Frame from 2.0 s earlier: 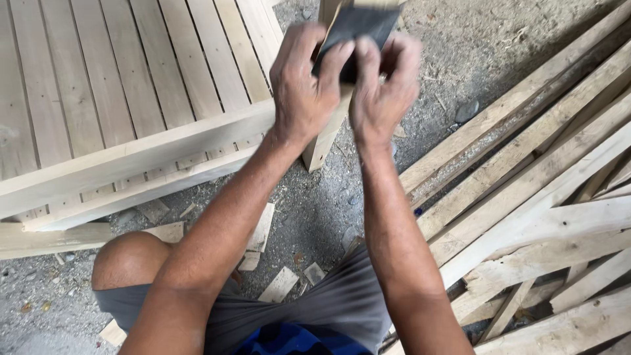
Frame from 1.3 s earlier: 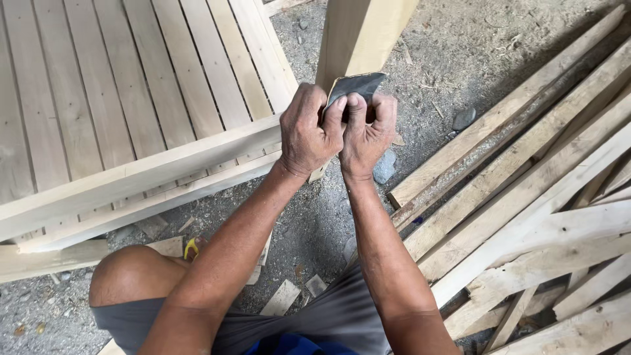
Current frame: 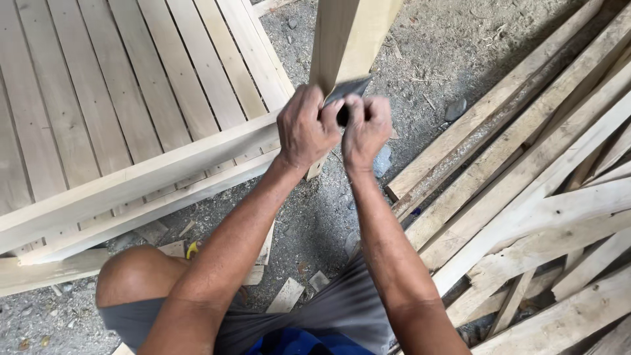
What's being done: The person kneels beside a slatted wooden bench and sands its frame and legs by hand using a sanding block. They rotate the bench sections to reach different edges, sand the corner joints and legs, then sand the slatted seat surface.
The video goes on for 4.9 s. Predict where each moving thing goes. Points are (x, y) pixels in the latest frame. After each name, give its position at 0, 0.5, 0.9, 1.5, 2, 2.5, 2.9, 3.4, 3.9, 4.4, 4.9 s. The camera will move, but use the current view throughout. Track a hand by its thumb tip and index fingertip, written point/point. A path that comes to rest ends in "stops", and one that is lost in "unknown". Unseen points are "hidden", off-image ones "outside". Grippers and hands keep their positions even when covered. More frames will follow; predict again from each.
dark folded sandpaper: (346, 95) (367, 63) (338, 118) (339, 96) (327, 141) (320, 151) (364, 53) (354, 68) (359, 35) outside (339, 0)
left hand: (339, 90)/(321, 106) (354, 74)/(328, 94) (327, 122)/(314, 123) (325, 117)/(317, 120) (310, 142)/(309, 141) (310, 149)/(310, 145) (332, 63)/(326, 60) (328, 66)/(322, 63) (339, 38)/(324, 24) outside (325, 14)/outside
right hand: (358, 81)/(366, 99) (370, 81)/(372, 97) (344, 110)/(352, 122) (341, 120)/(348, 131) (314, 141)/(328, 144) (315, 136)/(326, 143) (346, 66)/(365, 69) (340, 54)/(359, 59) (355, 39)/(368, 47) (368, 32)/outside (332, 72)/(377, 44)

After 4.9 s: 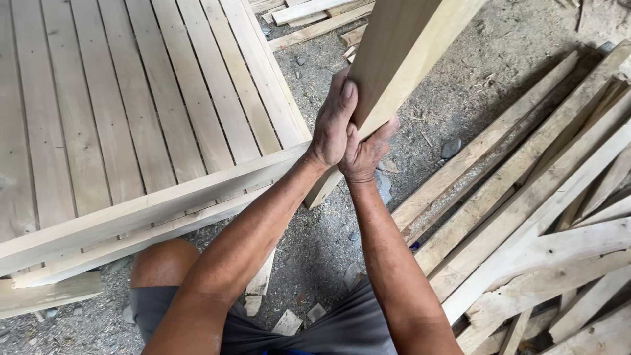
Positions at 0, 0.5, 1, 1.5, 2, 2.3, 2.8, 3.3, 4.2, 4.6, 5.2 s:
dark folded sandpaper: (367, 61) (362, 71) (373, 46) (383, 9) (377, 26) (369, 34) (359, 46) (350, 56) (343, 143) outside hidden
left hand: (356, 73)/(372, 50) (381, 78)/(380, 49) (373, 86)/(377, 51) (389, 54)/(393, 36) (377, 81)/(377, 34) (364, 68)/(385, 68) (340, 75)/(375, 87) (350, 73)/(372, 83) (339, 123)/(337, 127) unknown
right hand: (351, 117)/(393, 95) (355, 133)/(389, 111) (359, 128)/(390, 109) (353, 127)/(390, 111) (351, 128)/(381, 109) (349, 128)/(380, 113) (348, 132)/(378, 116) (348, 132)/(375, 115) (364, 158)/(369, 147) outside unknown

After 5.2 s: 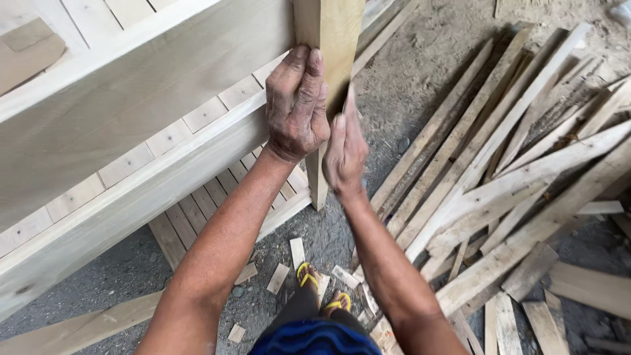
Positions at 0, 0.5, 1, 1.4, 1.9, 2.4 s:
dark folded sandpaper: (346, 102) (353, 107) (325, 133) (308, 149) (309, 146) (313, 124)
left hand: (320, 82)/(316, 52) (335, 90)/(326, 61) (332, 126)/(298, 113) (317, 160)/(294, 155) (305, 172)/(308, 181) (313, 167)/(305, 166)
right hand: (341, 104)/(353, 72) (343, 118)/(354, 93) (330, 162)/(333, 134) (325, 174)/(319, 147) (332, 170)/(315, 136) (333, 137)/(313, 115)

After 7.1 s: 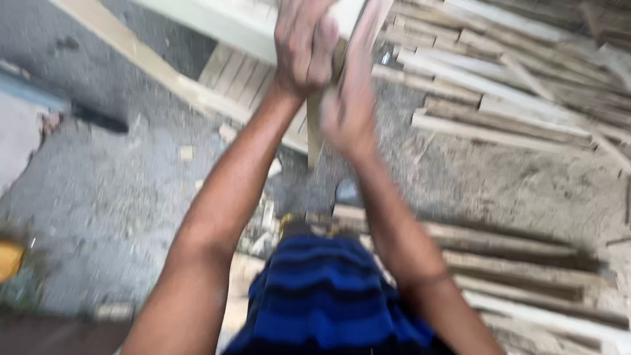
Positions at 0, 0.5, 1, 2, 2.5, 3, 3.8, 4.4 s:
dark folded sandpaper: (350, 47) (356, 33) (350, 36) (346, 57) (349, 59) (344, 60) (340, 72) (338, 65)
left hand: (327, 13)/outside (326, 13)/outside (323, 19)/outside (325, 16)/outside (325, 17)/outside stops
right hand: (335, 79)/(371, 13) (334, 79)/(369, 8) (330, 83)/(369, 15) (328, 99)/(354, 39) (327, 94)/(365, 36) (319, 95)/(364, 42) (319, 94)/(362, 40) (317, 105)/(361, 43)

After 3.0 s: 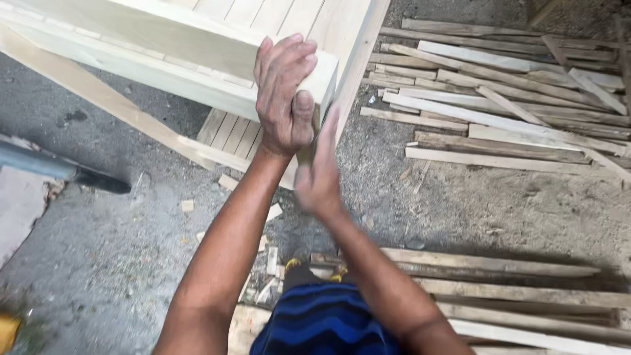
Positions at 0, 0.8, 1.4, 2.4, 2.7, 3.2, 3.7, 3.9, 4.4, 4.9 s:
left hand: (304, 98)/(312, 66) (304, 96)/(310, 65) (303, 96)/(312, 64) (307, 86)/(311, 65) (306, 93)/(313, 63) (306, 99)/(317, 66) (304, 95)/(316, 64) stops

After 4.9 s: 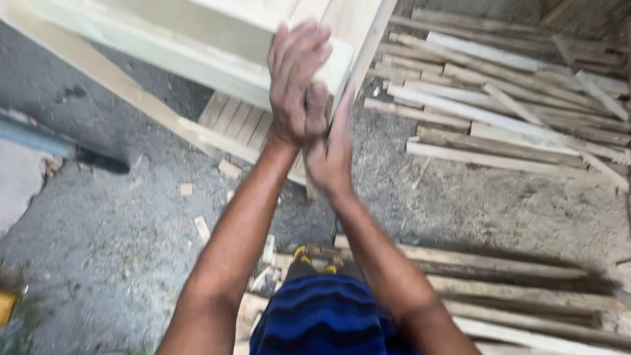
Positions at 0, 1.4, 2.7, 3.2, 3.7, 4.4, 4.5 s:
dark folded sandpaper: (338, 106) (285, 31) outside outside outside outside outside
left hand: (317, 83)/(324, 48) (259, 56)/outside (180, 37)/outside (164, 34)/outside (207, 32)/outside (205, 44)/outside (217, 46)/outside
right hand: (321, 142)/(355, 91) (333, 66)/(320, 38) (324, 58)/(313, 19) (328, 62)/(315, 27) (327, 62)/(316, 34) (325, 60)/(310, 37) (328, 58)/(312, 32)

